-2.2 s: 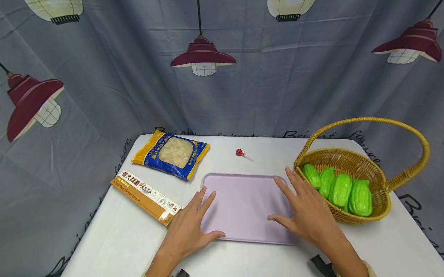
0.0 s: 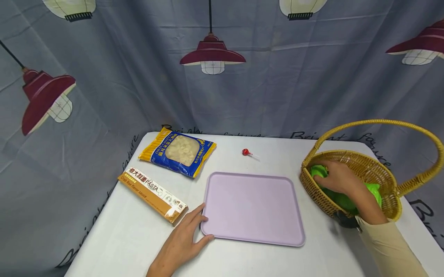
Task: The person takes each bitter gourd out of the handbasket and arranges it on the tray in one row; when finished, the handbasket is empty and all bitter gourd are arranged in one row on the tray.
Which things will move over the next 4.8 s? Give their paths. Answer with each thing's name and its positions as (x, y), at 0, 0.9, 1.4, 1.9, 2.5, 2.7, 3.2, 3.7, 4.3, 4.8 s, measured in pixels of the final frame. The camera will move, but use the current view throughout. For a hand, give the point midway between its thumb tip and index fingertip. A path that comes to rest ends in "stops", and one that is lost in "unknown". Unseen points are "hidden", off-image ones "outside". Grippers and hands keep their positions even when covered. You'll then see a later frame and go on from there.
green bitter gourd: (318, 173) (323, 174) (324, 177) (309, 182) (263, 183) (249, 184) (225, 187) (213, 187) stops
right hand: (320, 171) (323, 173) (327, 175) (312, 181) (265, 184) (251, 184) (227, 185) (223, 187) (224, 185) (244, 182)

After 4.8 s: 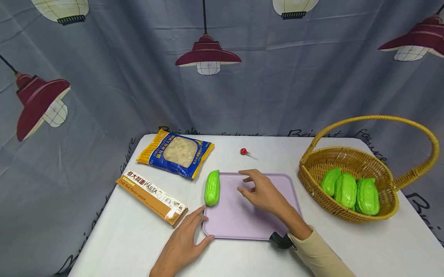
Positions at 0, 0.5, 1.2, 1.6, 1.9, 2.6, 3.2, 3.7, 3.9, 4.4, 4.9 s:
green bitter gourd: (368, 197) (368, 197) (368, 197) (368, 197) hidden hidden (365, 194) (366, 195) (366, 195) (362, 189) (338, 184)
right hand: (243, 181) (274, 177) (309, 174) (328, 175) (338, 178) (350, 181) (362, 177) (372, 183) (374, 184) (368, 176) (343, 173)

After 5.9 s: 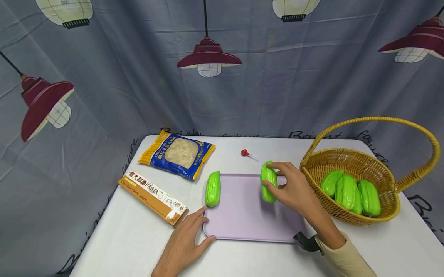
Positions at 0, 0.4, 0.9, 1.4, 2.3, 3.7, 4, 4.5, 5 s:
green bitter gourd: (268, 182) (251, 182) (237, 187) (231, 188) (227, 189) stops
right hand: (270, 176) (253, 177) (238, 182) (231, 183) (230, 182) (296, 173) (307, 174) (327, 178) (347, 180)

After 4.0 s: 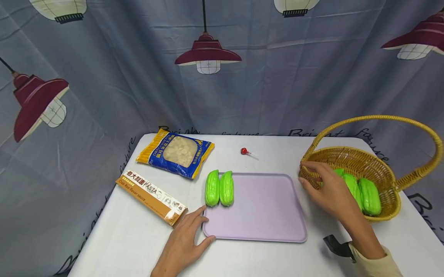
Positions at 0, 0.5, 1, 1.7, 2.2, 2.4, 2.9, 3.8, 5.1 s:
green bitter gourd: (350, 187) (350, 187) (350, 187) (345, 190) (347, 187) (345, 183) (313, 183) (270, 181) (246, 190)
right hand: (307, 173) (327, 177) (348, 179) (350, 182) (355, 177) (352, 173) (319, 174) (272, 174) (247, 183)

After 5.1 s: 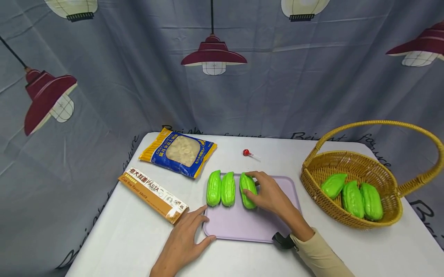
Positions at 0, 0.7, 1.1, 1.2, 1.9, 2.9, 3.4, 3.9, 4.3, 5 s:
right hand: (249, 184) (245, 184) (248, 182) (249, 182) (275, 179) (309, 177) (324, 179) (344, 185) (353, 189) (354, 193)

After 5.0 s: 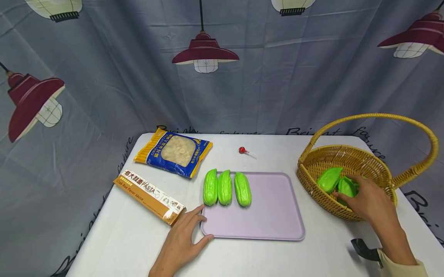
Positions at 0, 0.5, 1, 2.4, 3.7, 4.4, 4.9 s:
green bitter gourd: (348, 191) (347, 191) (347, 185) (298, 182) (264, 188) (258, 190) (255, 192)
right hand: (350, 187) (350, 188) (352, 181) (299, 180) (266, 183) (260, 185) (258, 187)

